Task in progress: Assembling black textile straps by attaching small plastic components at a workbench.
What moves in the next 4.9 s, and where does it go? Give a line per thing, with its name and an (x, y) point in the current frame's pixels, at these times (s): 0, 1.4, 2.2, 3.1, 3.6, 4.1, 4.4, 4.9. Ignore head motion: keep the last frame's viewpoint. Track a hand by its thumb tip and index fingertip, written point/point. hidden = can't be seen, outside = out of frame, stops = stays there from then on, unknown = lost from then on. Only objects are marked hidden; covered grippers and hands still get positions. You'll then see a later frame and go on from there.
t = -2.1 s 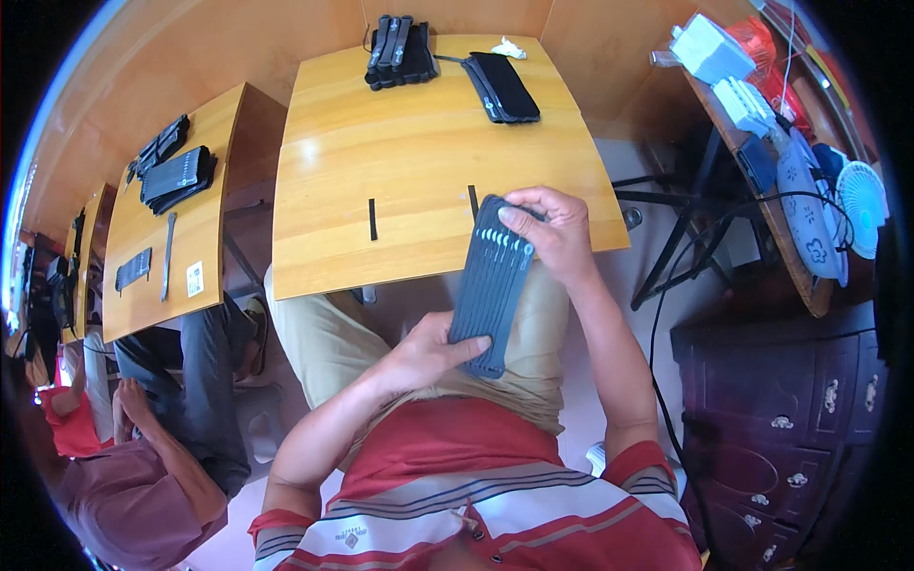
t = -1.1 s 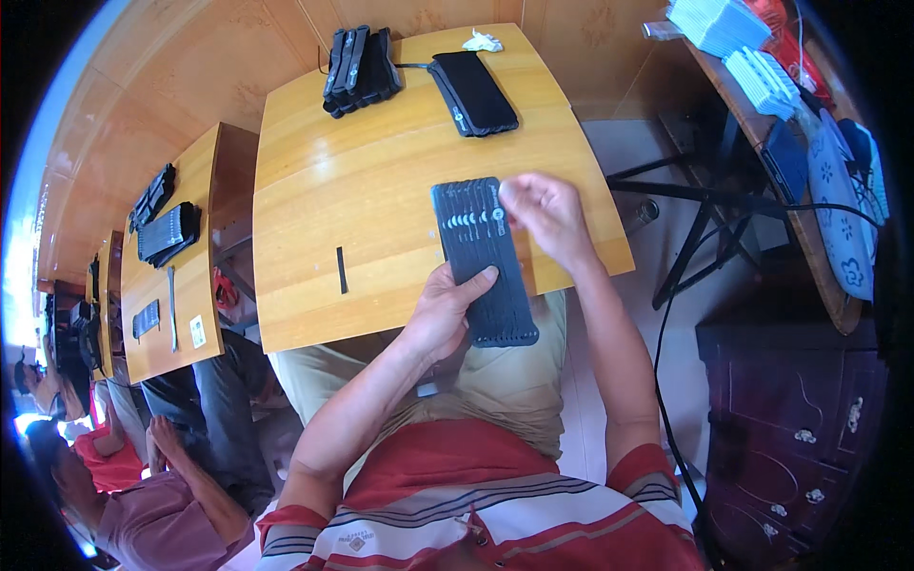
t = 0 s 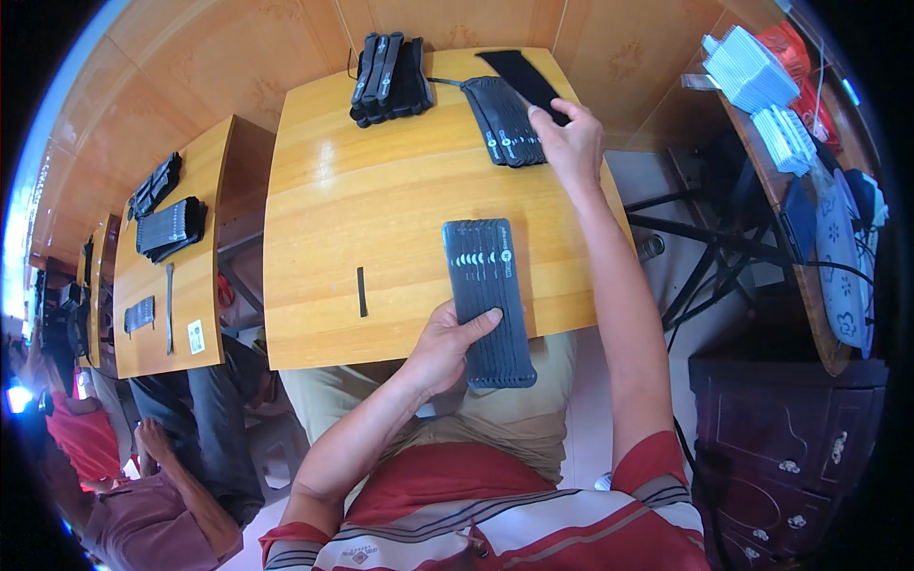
black strap bundle with white logos: (487, 303) (448, 351) (448, 368) (407, 393) (383, 381) (389, 356) (399, 349) (420, 351)
black strap bundle with white logos: (528, 83) (474, 167) (500, 186) (433, 203) (374, 208) stops
left hand: (496, 312)/(506, 297) (447, 339)/(465, 315) (449, 355)/(468, 335) (409, 391)/(425, 368) (378, 381)/(396, 358) (376, 348)/(399, 331) (394, 357)/(414, 349) (412, 375)/(427, 373)
right hand: (538, 110)/(555, 106) (499, 254)/(504, 219) (496, 256)/(478, 230) (486, 220)/(465, 185) (411, 198)/(411, 177) (379, 288)/(383, 283) (400, 279)/(403, 278) (427, 270)/(426, 274)

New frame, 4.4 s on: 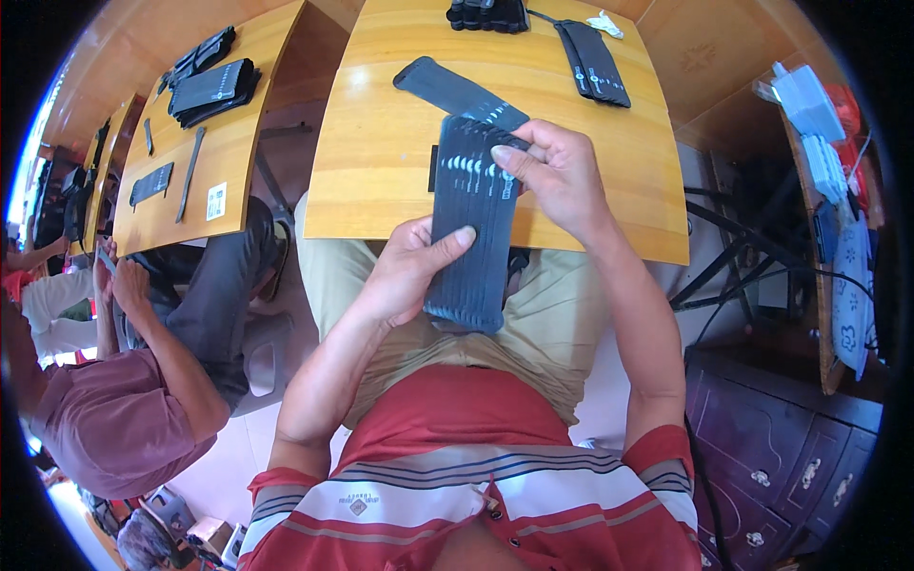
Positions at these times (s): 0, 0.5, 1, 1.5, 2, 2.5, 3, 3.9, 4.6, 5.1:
black strap bundle with white logos: (473, 226) (496, 231) (498, 263) (489, 265) (383, 128) (275, 74) (279, 73) (278, 65) (478, 109) (537, 164)
left hand: (467, 231)/(483, 232) (479, 256)/(491, 261) (487, 286)/(495, 293) (477, 306)/(488, 296) (392, 133)/(409, 126) (269, 78)/(284, 73) (273, 84)/(288, 76) (273, 79)/(287, 71) (442, 185)/(445, 169) (462, 158)/(457, 152)
right hand: (497, 152)/(496, 154) (525, 150)/(516, 158) (533, 181)/(532, 193) (515, 172)/(521, 178) (395, 105)/(388, 87) (311, 58)/(309, 52) (315, 58)/(313, 51) (318, 54)/(318, 44) (505, 87)/(503, 84) (594, 186)/(591, 174)

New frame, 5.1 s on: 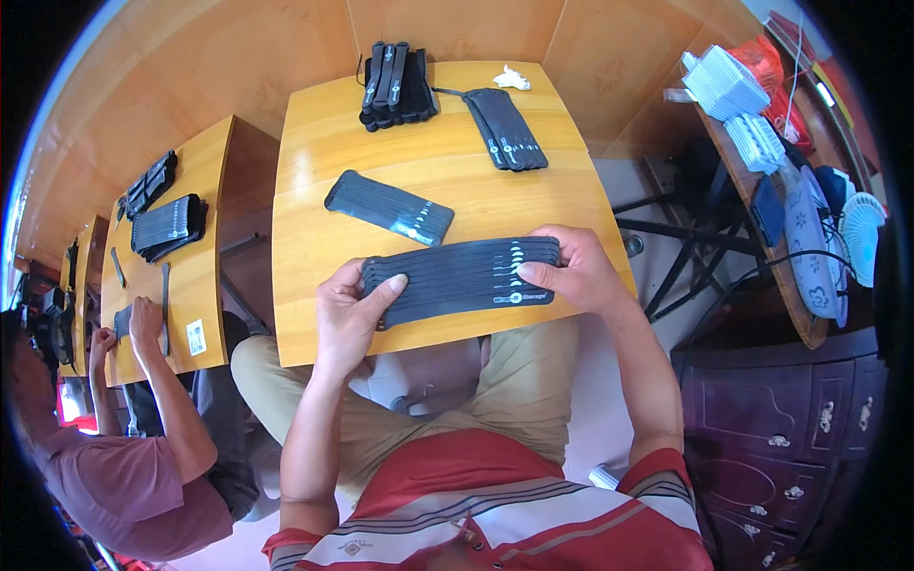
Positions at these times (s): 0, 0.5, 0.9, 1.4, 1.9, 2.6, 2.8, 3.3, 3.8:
black strap bundle with white logos: (460, 278) (474, 250) (473, 257) (484, 263) (470, 263) (468, 222) (505, 150) (505, 122) (508, 125)
left hand: (398, 278)/(393, 271) (395, 251)/(397, 245) (396, 255)/(397, 254) (407, 261)/(405, 263) (428, 260)/(434, 237) (469, 258)/(467, 237) (467, 269)/(453, 241) (464, 322)/(459, 296) (466, 334)/(462, 311)
right hand: (521, 272)/(518, 258) (532, 239)/(527, 232) (534, 246)/(520, 243) (542, 257)/(531, 249) (538, 306)/(520, 291) (497, 280)/(510, 236) (517, 198)/(538, 167) (505, 135)/(532, 118) (408, 217)/(421, 177)

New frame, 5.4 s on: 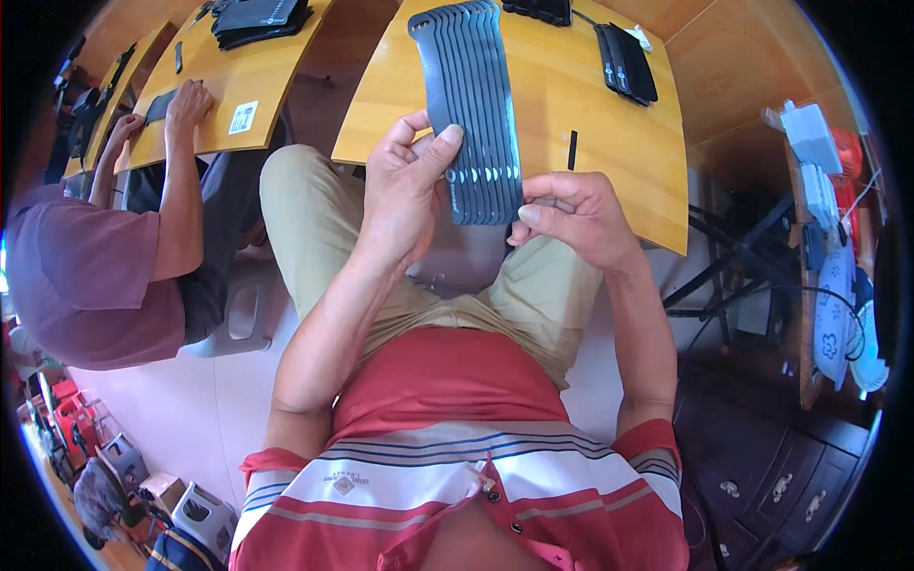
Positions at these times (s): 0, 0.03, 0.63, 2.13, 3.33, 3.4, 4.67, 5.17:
black strap bundle with white logos: (471, 111) (472, 113) (505, 134) (498, 122) (487, 125) (488, 125) (501, 132) (503, 134)
left hand: (453, 130)/(451, 116) (454, 131)/(450, 115) (495, 167)/(469, 125) (504, 204)/(482, 135) (501, 208)/(485, 147) unknown
right hand: (525, 213)/(507, 199) (524, 213)/(507, 200) (541, 204)/(524, 208) (526, 213)/(522, 203) (509, 215)/(516, 192) (510, 214)/(515, 193) (522, 209)/(513, 179) (519, 209)/(514, 181)

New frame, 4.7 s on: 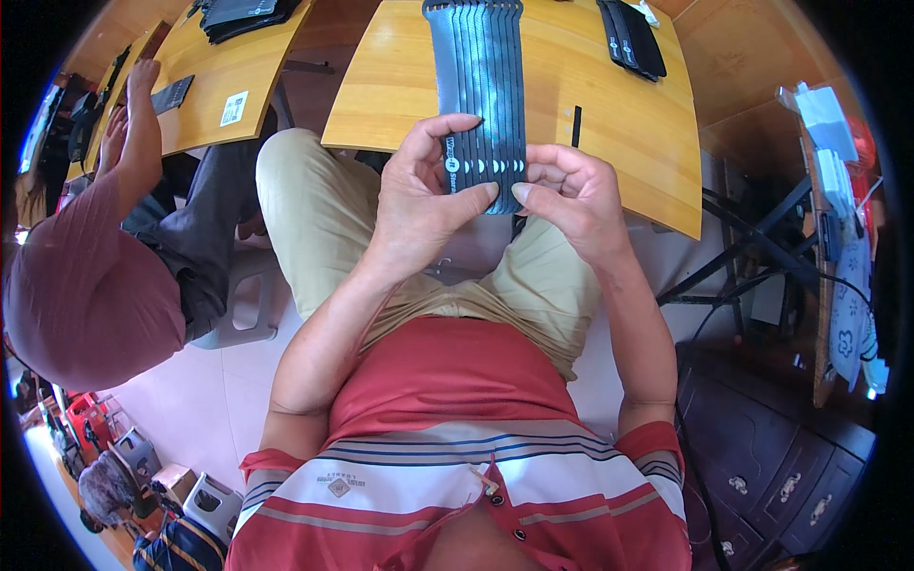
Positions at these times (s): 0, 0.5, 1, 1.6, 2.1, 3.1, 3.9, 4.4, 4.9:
black strap bundle with white logos: (481, 100) (482, 101) (483, 104) (489, 106) (492, 112) (501, 108) (554, 124) (595, 157) (598, 167)

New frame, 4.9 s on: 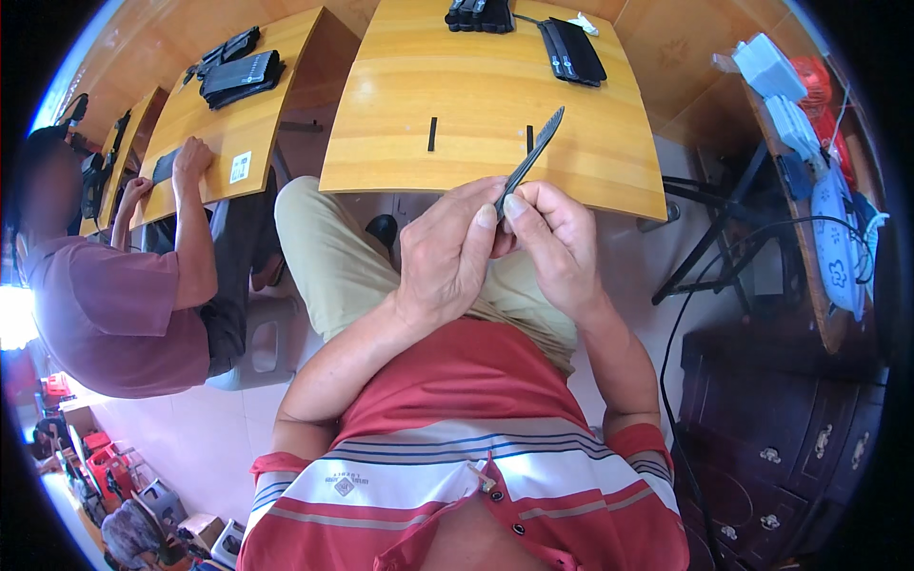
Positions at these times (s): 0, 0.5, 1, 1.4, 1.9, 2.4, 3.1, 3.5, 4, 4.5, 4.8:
black strap bundle with white logos: (526, 166) (513, 147) (480, 176) (466, 171) (449, 167) (447, 177) (449, 182) (447, 200) (407, 164) stops
left hand: (485, 209)/(496, 184) (494, 207)/(488, 171) (469, 182)/(455, 145) (448, 192)/(425, 162) (442, 204)/(437, 192) (436, 209)/(431, 206) (449, 212)/(436, 205) (426, 207)/(428, 205) (385, 196)/(394, 193) (395, 210)/(387, 199) (380, 195)/(395, 184)
right hand: (512, 202)/(498, 216) (520, 242)/(527, 243) (547, 149)/(537, 131) (507, 146)/(496, 150) (457, 193)/(449, 193) (455, 200)/(453, 191) (455, 201)/(454, 205) (484, 185)/(467, 192) (446, 184)/(447, 167) (422, 210)/(421, 185) (414, 216)/(406, 199)

